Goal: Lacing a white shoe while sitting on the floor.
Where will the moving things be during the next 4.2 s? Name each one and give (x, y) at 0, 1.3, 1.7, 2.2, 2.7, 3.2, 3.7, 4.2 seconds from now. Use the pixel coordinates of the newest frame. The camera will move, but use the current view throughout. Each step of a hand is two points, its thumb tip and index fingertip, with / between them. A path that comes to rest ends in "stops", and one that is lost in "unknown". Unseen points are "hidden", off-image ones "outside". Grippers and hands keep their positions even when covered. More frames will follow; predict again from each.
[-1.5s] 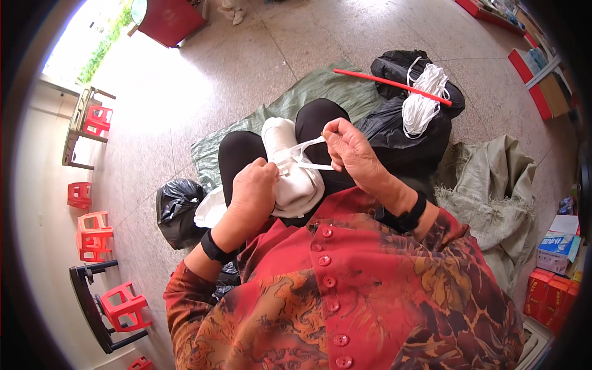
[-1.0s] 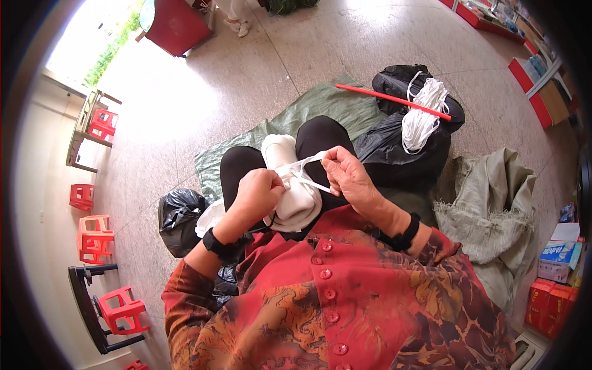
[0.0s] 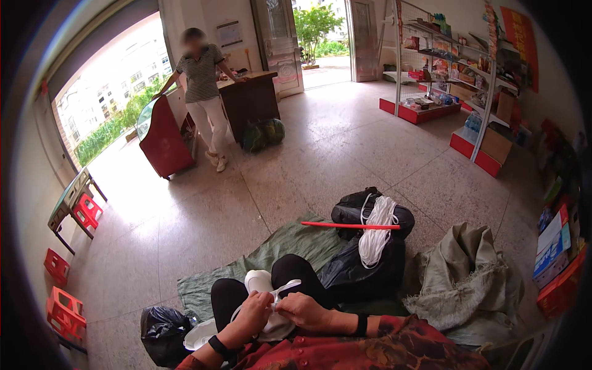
white shoelace: (276, 295) (254, 304) (266, 306) (267, 303) stops
left hand: (273, 309)/(271, 303) (228, 281)/(226, 282) (262, 314)/(256, 307) (272, 313)/(266, 312) (249, 308)/(245, 306) (234, 291)/(237, 294) (243, 302)/(240, 299) (260, 306)/(255, 304)
right hand: (279, 314)/(279, 311) (275, 306)/(275, 304) (272, 307)/(272, 300) (273, 308)/(272, 303) (271, 311)/(271, 304) (270, 309)/(272, 302) (272, 307)/(270, 292) (267, 300)/(266, 292)

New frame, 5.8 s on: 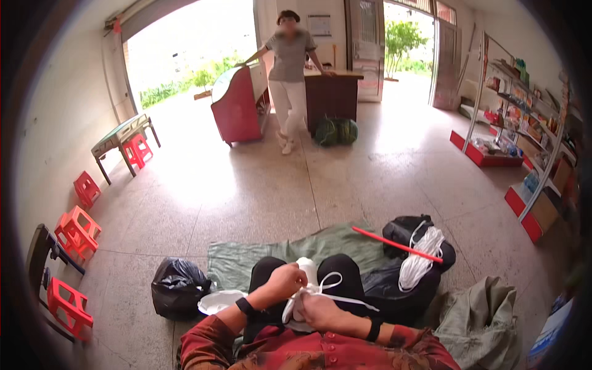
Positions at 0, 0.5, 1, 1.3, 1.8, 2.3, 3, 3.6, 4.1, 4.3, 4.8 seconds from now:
white shoelace: (313, 290) (313, 289) (316, 298) (285, 313) (303, 279) (300, 296) (304, 297) stops
left hand: (301, 284)/(303, 283) (298, 276)/(313, 273) (309, 273)/(321, 274) (313, 291)/(319, 290) (288, 282)/(287, 298) (253, 281)/(250, 299) (297, 310)/(300, 301) (282, 305)/(281, 298) (196, 279)/(205, 275) (180, 279)/(191, 277) (277, 300)/(278, 306)
right hand: (300, 308)/(303, 292) (297, 309)/(300, 300) (266, 317)/(266, 321) (257, 298)/(266, 306) (322, 216)/(320, 219) (324, 293)/(327, 293) (319, 298)/(316, 295) (334, 291)/(334, 293) (423, 234)/(410, 234) (430, 241)/(425, 236) (326, 297)/(329, 299)

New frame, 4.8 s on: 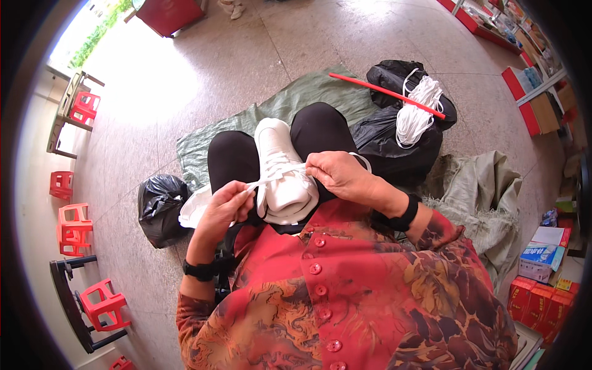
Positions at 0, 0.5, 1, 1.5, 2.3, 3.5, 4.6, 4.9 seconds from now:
left hand: (246, 189)/(251, 195) (259, 183)/(262, 182) (255, 182)/(256, 182) (260, 186)/(261, 181) (264, 184)/(261, 187) (273, 197)/(274, 185) (252, 181)/(255, 189) (276, 177)/(271, 177)
right hand: (309, 170)/(313, 171) (303, 169)/(305, 169) (304, 171)/(308, 171) (304, 171)/(307, 171) (308, 173)/(311, 172) (300, 178)/(296, 174) (411, 132)/(421, 167) (384, 151)/(397, 179)

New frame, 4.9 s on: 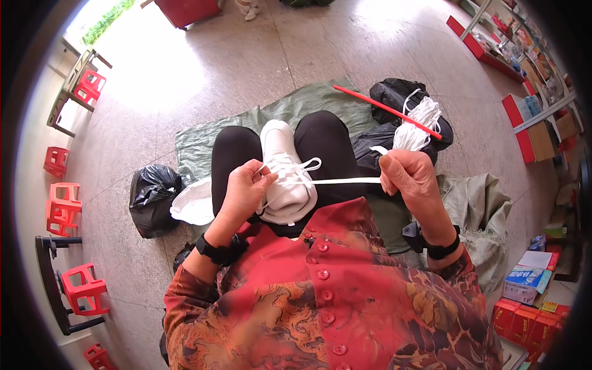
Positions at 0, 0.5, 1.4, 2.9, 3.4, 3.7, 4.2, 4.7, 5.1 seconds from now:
white shoelace: (291, 176) (293, 177) (285, 174) (284, 174) (283, 175) stops
left hand: (275, 177)/(270, 176) (271, 166)/(270, 163) (306, 155)/(303, 150) (252, 193)/(254, 192) (253, 191)/(255, 186) (254, 190)/(256, 185) (251, 189)/(252, 189) (254, 190)/(255, 189) (257, 189)/(258, 190)
right hand: (383, 159)/(393, 187) (415, 173)/(418, 191) (258, 219)/(262, 216) (315, 183)/(316, 184) (315, 178)/(315, 178) (310, 175)/(312, 174) (307, 181)/(310, 181) stops

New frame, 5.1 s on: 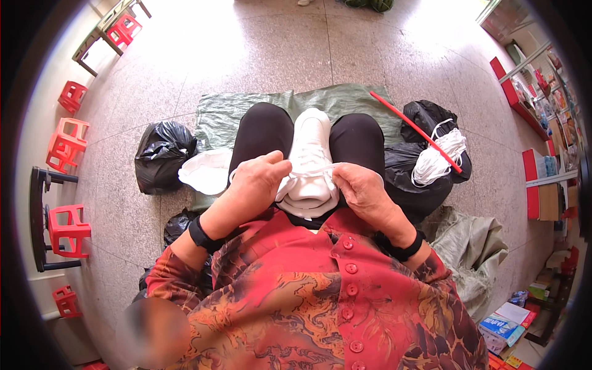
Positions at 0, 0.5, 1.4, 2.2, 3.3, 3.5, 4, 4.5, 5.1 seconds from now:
white shoe: (310, 165) (310, 163) (313, 161) (319, 166) (319, 166) (319, 166) (328, 165) (309, 159) (313, 170)
white shoelace: (310, 167) (310, 176) (315, 164) (327, 181) (324, 181) (327, 182) (323, 168) (313, 169) (306, 174)
left hand: (284, 174)/(285, 175) (289, 184)/(285, 180) (294, 189)/(299, 178) (324, 175)/(323, 152) (303, 172)/(296, 174) (296, 174)/(292, 180) (298, 159)/(292, 152) (317, 157)/(315, 155) (325, 177)/(338, 165)
right hand: (338, 178)/(340, 177) (332, 187)/(338, 174) (331, 186)/(329, 178) (317, 175)/(321, 169) (387, 204)/(393, 228) (425, 206)/(429, 228) (327, 213)/(330, 205) (297, 196)/(296, 189) (318, 181)/(326, 177)

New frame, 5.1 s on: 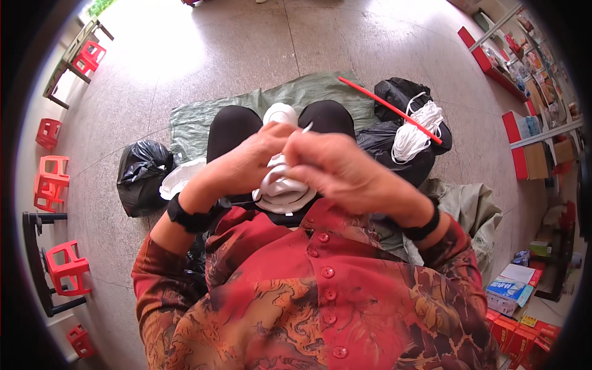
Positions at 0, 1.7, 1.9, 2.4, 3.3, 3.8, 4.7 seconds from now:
white shoe: (282, 168) (282, 168) (288, 160) (285, 160) (282, 160) (294, 154) (292, 159)
left hand: (298, 170)/(309, 155) (246, 186)/(248, 181) (252, 182)/(255, 178) (252, 181)/(255, 174) (254, 179)/(255, 179) (257, 185)/(255, 187) (306, 217)/(313, 212)
right hand: (289, 175)/(296, 170) (331, 171)/(330, 171) (322, 174)/(322, 173) (320, 173)/(318, 171) (316, 181)/(310, 177) (303, 181)/(299, 174) (300, 193)/(297, 181)

